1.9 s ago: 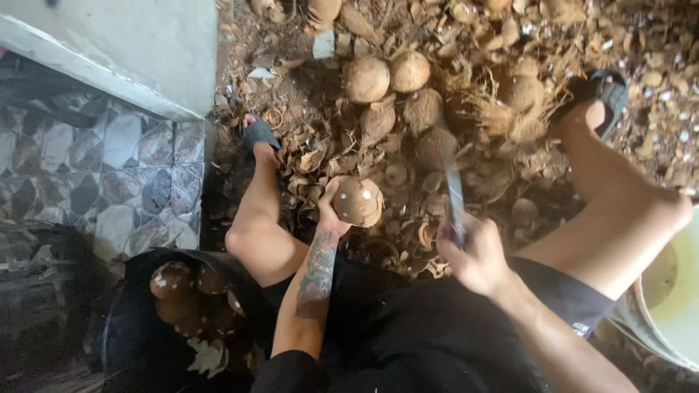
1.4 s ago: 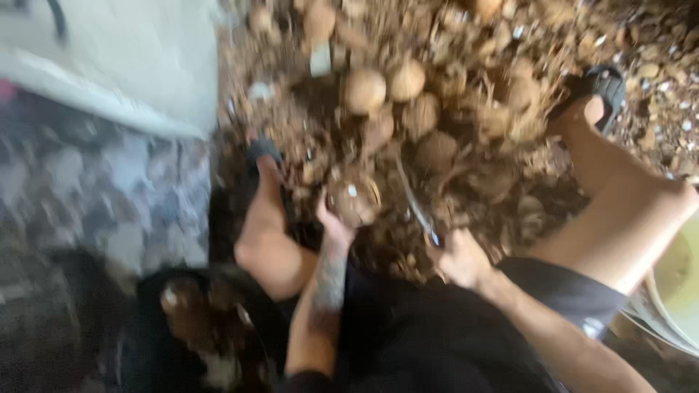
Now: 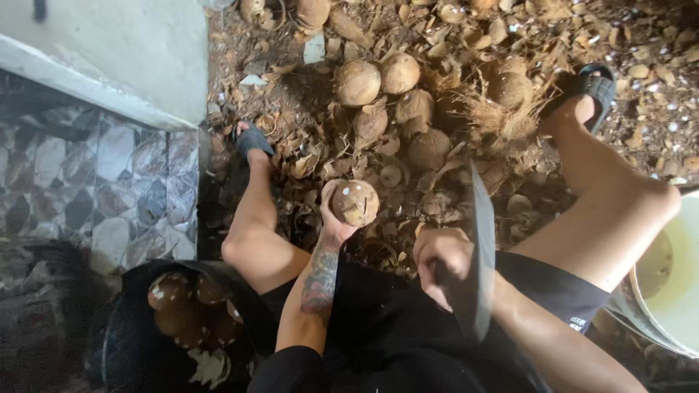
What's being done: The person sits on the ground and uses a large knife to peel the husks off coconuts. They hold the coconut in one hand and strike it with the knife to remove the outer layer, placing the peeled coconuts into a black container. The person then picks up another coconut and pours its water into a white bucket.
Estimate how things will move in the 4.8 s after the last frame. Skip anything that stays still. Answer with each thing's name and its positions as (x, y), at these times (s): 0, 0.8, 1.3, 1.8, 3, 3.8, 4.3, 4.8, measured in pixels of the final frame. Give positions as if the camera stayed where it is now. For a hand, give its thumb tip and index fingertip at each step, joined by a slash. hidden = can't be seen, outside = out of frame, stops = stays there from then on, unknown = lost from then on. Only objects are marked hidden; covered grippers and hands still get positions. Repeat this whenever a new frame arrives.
large curved knife: (478, 262) (415, 247) (418, 255) (505, 206) (412, 180) (413, 215) stops
light brown coconut with white spots: (354, 203) (359, 201) (362, 209) (367, 204) (350, 202) (300, 190) (159, 352) (239, 246)
left hand: (332, 187)/(346, 190) (337, 183)/(340, 180) (350, 192)/(361, 195) (342, 192)/(365, 185) (326, 191)/(343, 187) (293, 198)/(282, 185) (136, 363)/(138, 341) (183, 269)/(228, 241)
right hand: (418, 268)/(421, 238) (421, 266)/(421, 264) (422, 269)/(422, 258) (424, 266)/(433, 273) (414, 227)/(423, 216) (329, 192)/(322, 173) (174, 327)/(191, 259) (247, 237)/(261, 229)

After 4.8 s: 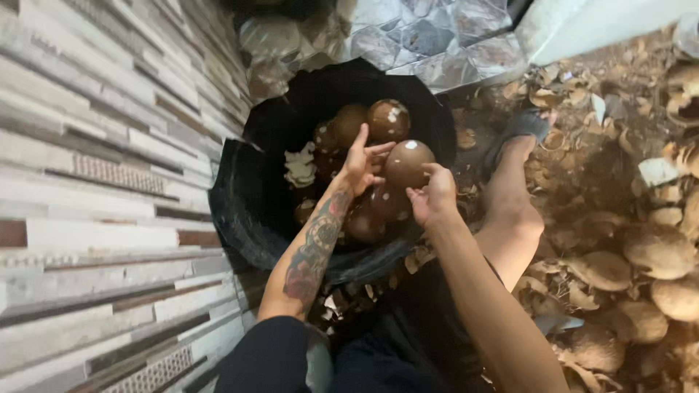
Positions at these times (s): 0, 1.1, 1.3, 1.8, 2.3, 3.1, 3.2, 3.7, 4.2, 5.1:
large curved knife: (557, 324) (557, 324) (557, 324) (557, 324) (557, 324) (557, 324) (557, 324) hidden hidden (498, 311)
light brown coconut with white spots: (410, 165) (341, 178) stops
reddish brown coconut: (597, 347) (597, 347) (623, 286) (625, 290) outside (621, 333) (614, 332) (619, 309) (607, 305) (602, 268)
left hand: (361, 129)/(393, 149) (555, 220)/(538, 229) (532, 232)/(519, 229) (533, 234)/(515, 225) (638, 280)/(611, 259) (542, 295)/(534, 288) (537, 297)/(532, 288) (529, 267)/(529, 268) (526, 263)/(524, 262) (498, 209)/(521, 230)
right hand: (420, 166)/(421, 170) (534, 299)/(555, 304) (533, 279)/(569, 299) (542, 288)/(586, 311) outside/(650, 315) (554, 303)/(547, 304) (549, 301)/(544, 307) (610, 344)/(602, 345) (554, 337)/(546, 339) (486, 325)/(507, 319)

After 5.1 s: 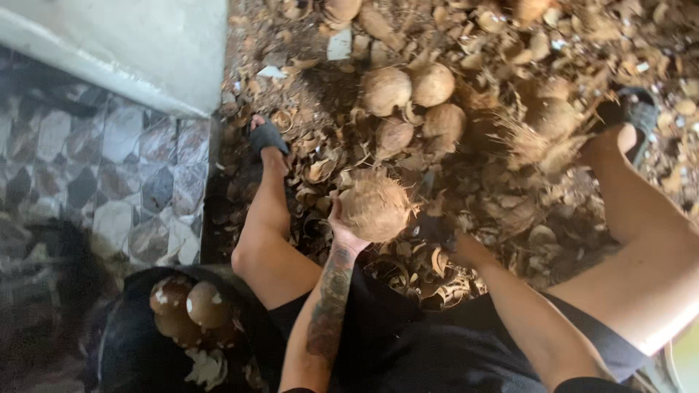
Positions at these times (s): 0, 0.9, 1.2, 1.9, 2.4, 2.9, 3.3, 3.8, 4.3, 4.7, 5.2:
large curved knife: (437, 231) (426, 257) (486, 223) (493, 285) (503, 228) (448, 246) (437, 257) (428, 272) (450, 263) (572, 343) (492, 221)
left hand: (334, 190)/(370, 180) (341, 197)/(356, 193) (353, 198)/(357, 193) (353, 197)/(367, 193) (347, 196)/(361, 190) (342, 190)/(367, 194) (343, 205)/(361, 196) (359, 203)/(377, 200) (352, 199)/(367, 197) (356, 200)/(371, 200) (361, 203)/(377, 200)
right hand: (435, 254)/(449, 230) (426, 289)/(429, 293) (438, 308)/(440, 307) (435, 297)/(440, 302) (461, 315)/(455, 322) (442, 289)/(446, 314) (450, 300)/(438, 290) (428, 330)/(435, 343) (438, 286)/(444, 305) (441, 299)/(446, 300) (455, 292)/(452, 303)

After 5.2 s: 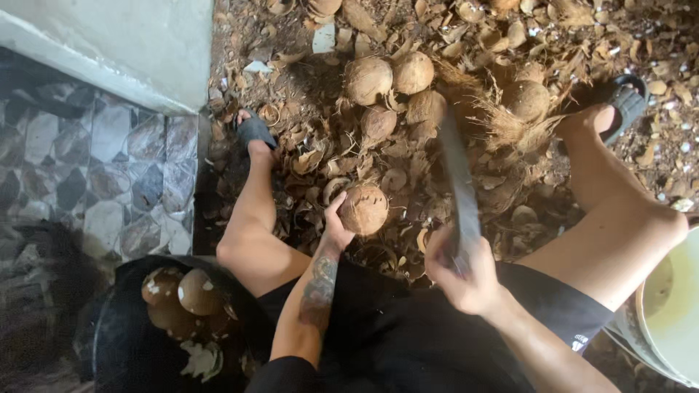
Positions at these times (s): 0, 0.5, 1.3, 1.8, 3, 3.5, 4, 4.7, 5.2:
large curved knife: (462, 196) (422, 200) (467, 202) (393, 232) (457, 189) (434, 247) (400, 219) (428, 268) (432, 223)
reddish brown coconut: (364, 210) (353, 200) (359, 213) (365, 207) (360, 197) (371, 194) (365, 195) (363, 206) (371, 191)
left hand: (346, 196)/(361, 193) (328, 190)/(346, 186) (334, 196)/(354, 197) (339, 186)/(352, 186) (316, 186)/(336, 184) (340, 184)/(348, 187) (343, 183)/(345, 183) (338, 193)/(355, 190) (368, 203)/(354, 181)
right hand: (433, 268)/(430, 278) (421, 262)/(428, 272) (436, 265)/(436, 275) (407, 281)/(412, 288) (423, 250)/(427, 263) (423, 272)/(429, 285) (424, 271)/(424, 266) (421, 270)/(423, 262) (442, 314)/(464, 292)

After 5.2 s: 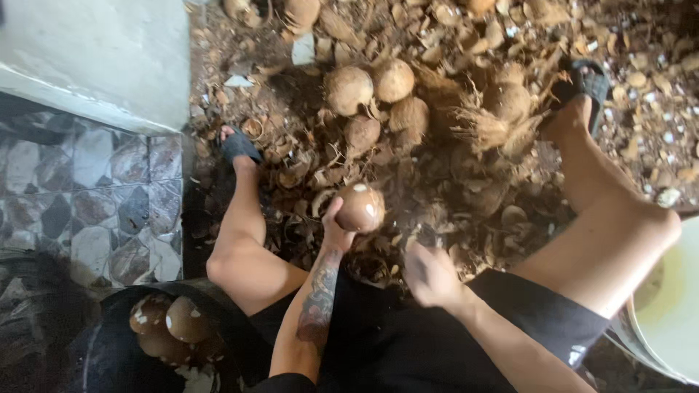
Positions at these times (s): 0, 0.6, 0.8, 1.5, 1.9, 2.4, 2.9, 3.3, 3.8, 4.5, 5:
large curved knife: (421, 242) (427, 257) (403, 242) (419, 236) (400, 253) (482, 312) (433, 211) (394, 243) (478, 302) (444, 294) (380, 263)
reddish brown coconut: (359, 209) (356, 218) (364, 227) (354, 222) (357, 219) (354, 224) (353, 225) (356, 221) stops
left hand: (358, 221)/(343, 199) (334, 202)/(352, 205) (344, 213)/(359, 215) (320, 197)/(343, 195) (334, 207)/(352, 209) (332, 210)/(343, 209) (330, 206)/(342, 205) (337, 213)/(351, 212) (337, 206)/(352, 204) (337, 203)/(352, 204) (336, 202)/(346, 207)
right hand: (435, 336)/(455, 314) (416, 283)/(418, 282) (409, 279)/(415, 274) (415, 276)/(420, 285) (408, 289)/(411, 279) (415, 290)/(414, 291) (419, 278)/(422, 281) (404, 287)/(412, 293) (412, 288)/(415, 293) (417, 299)/(416, 282) (403, 284)/(398, 267)

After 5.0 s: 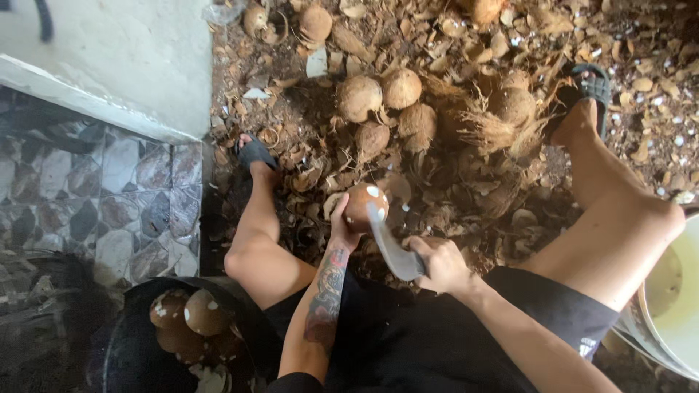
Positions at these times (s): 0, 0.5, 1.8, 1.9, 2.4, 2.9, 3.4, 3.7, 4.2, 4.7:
large curved knife: (391, 249) (410, 236) (404, 229) (390, 233) (409, 197) (415, 190) (419, 185) stops
reddish brown coconut: (365, 207) (370, 216) (363, 219) (362, 210) (357, 213) (356, 216) (237, 221) (165, 326) (201, 360) (221, 338)
left hand: (347, 192)/(357, 199) (340, 202)/(355, 203) (349, 197)/(356, 200) (347, 194)/(356, 198) (344, 199)/(350, 200) (342, 200)/(347, 200) (208, 227)/(214, 201) (100, 361)/(136, 313) (156, 392)/(190, 353) (172, 379)/(202, 344)
right hand: (414, 270)/(408, 254) (422, 272)/(418, 250) (418, 260)/(419, 250) (416, 266)/(417, 254) (415, 245)/(425, 235) (409, 229)/(415, 219) (251, 229)/(260, 188) (174, 328)/(180, 292) (194, 359)/(208, 330) (229, 348)/(234, 313)

